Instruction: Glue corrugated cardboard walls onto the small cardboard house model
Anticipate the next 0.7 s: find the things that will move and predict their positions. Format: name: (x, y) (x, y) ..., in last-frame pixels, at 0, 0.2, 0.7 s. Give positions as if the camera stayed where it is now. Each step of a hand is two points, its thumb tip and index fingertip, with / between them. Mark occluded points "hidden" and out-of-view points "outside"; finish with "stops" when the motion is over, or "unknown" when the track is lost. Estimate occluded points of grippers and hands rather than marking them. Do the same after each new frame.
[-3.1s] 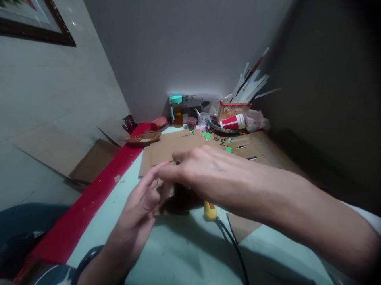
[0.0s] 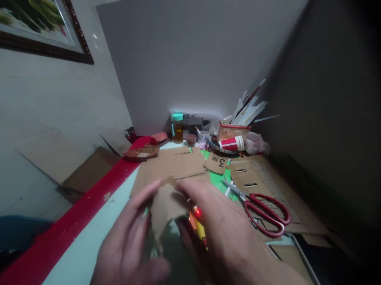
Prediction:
small cardboard house model: (168, 210) (163, 208) (162, 195)
left hand: (172, 239)/(154, 184) (145, 200)/(147, 178) (139, 180)/(153, 168)
right hand: (188, 211)/(175, 190) (189, 210)/(175, 195) (209, 205)/(196, 184)

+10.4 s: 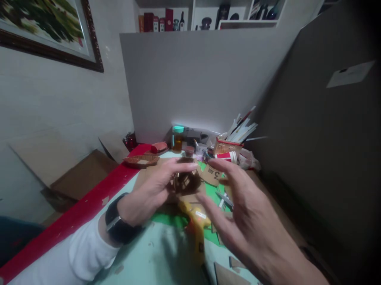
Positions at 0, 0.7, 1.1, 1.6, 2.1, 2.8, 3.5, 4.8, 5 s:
small cardboard house model: hidden (195, 179) (203, 175) (207, 173) (206, 175) (206, 174) (214, 172) (210, 170) (205, 166)
right hand: (202, 193)/(207, 165) (201, 185)/(195, 162) (214, 174)/(211, 155) (218, 177)/(217, 154) (217, 178)/(213, 156) (218, 174)/(214, 154) (222, 179)/(237, 137) (210, 186)/(236, 149) (219, 175)/(234, 145)

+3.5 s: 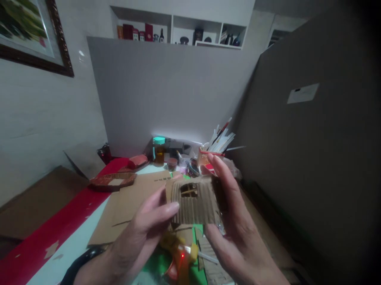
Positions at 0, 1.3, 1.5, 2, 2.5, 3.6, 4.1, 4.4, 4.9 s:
small cardboard house model: (194, 202) (189, 200) (183, 195) (187, 207) (192, 198) (173, 217) (178, 228) (177, 211) (172, 203)
left hand: (177, 198)/(183, 176) (163, 197)/(161, 173) (162, 188)/(163, 168) (177, 194)/(174, 173) (160, 180)/(170, 171) unknown
right hand: (204, 210)/(216, 159) (191, 219)/(217, 173) (200, 208)/(215, 166) (202, 204)/(200, 179) (215, 183)/(198, 177) (198, 193)/(182, 197) (189, 198)/(169, 195) (195, 192)/(161, 204) (188, 201)/(181, 193)

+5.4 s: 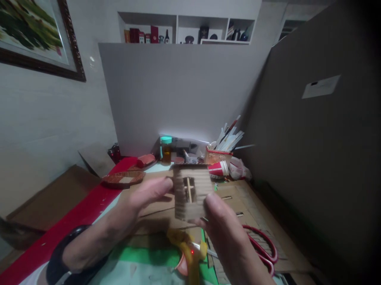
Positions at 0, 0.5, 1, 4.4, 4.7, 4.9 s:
small cardboard house model: (192, 192) (185, 207) (184, 209) hidden hidden (174, 168)
left hand: (172, 175)/(186, 183) (163, 221)/(170, 150) (178, 220)/(182, 161) unknown
right hand: (207, 191)/(190, 189) (205, 191)/(171, 196) (208, 189)/(173, 216) outside (237, 248)/(231, 253) (238, 248)/(226, 245)

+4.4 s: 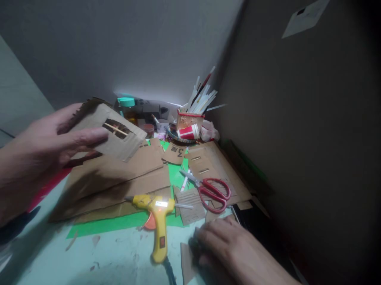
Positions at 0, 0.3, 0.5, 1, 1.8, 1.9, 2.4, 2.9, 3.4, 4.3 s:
small cardboard house model: hidden hidden (118, 128) (124, 131) (105, 124) (109, 122) (112, 128) (115, 129) (59, 114) (144, 189)
loose corrugated cardboard panel: (192, 205) (192, 205) (185, 204) (189, 142) hidden hidden hidden hidden hidden hidden
right hand: (204, 245)/(198, 242) (200, 196)/(195, 201) (202, 196)/(192, 196) (210, 150)/(205, 152) (145, 124)/(156, 157) (148, 121)/(158, 156) (150, 109)/(152, 136) (154, 111)/(145, 112) (108, 167)/(136, 80) (155, 220)/(158, 179)

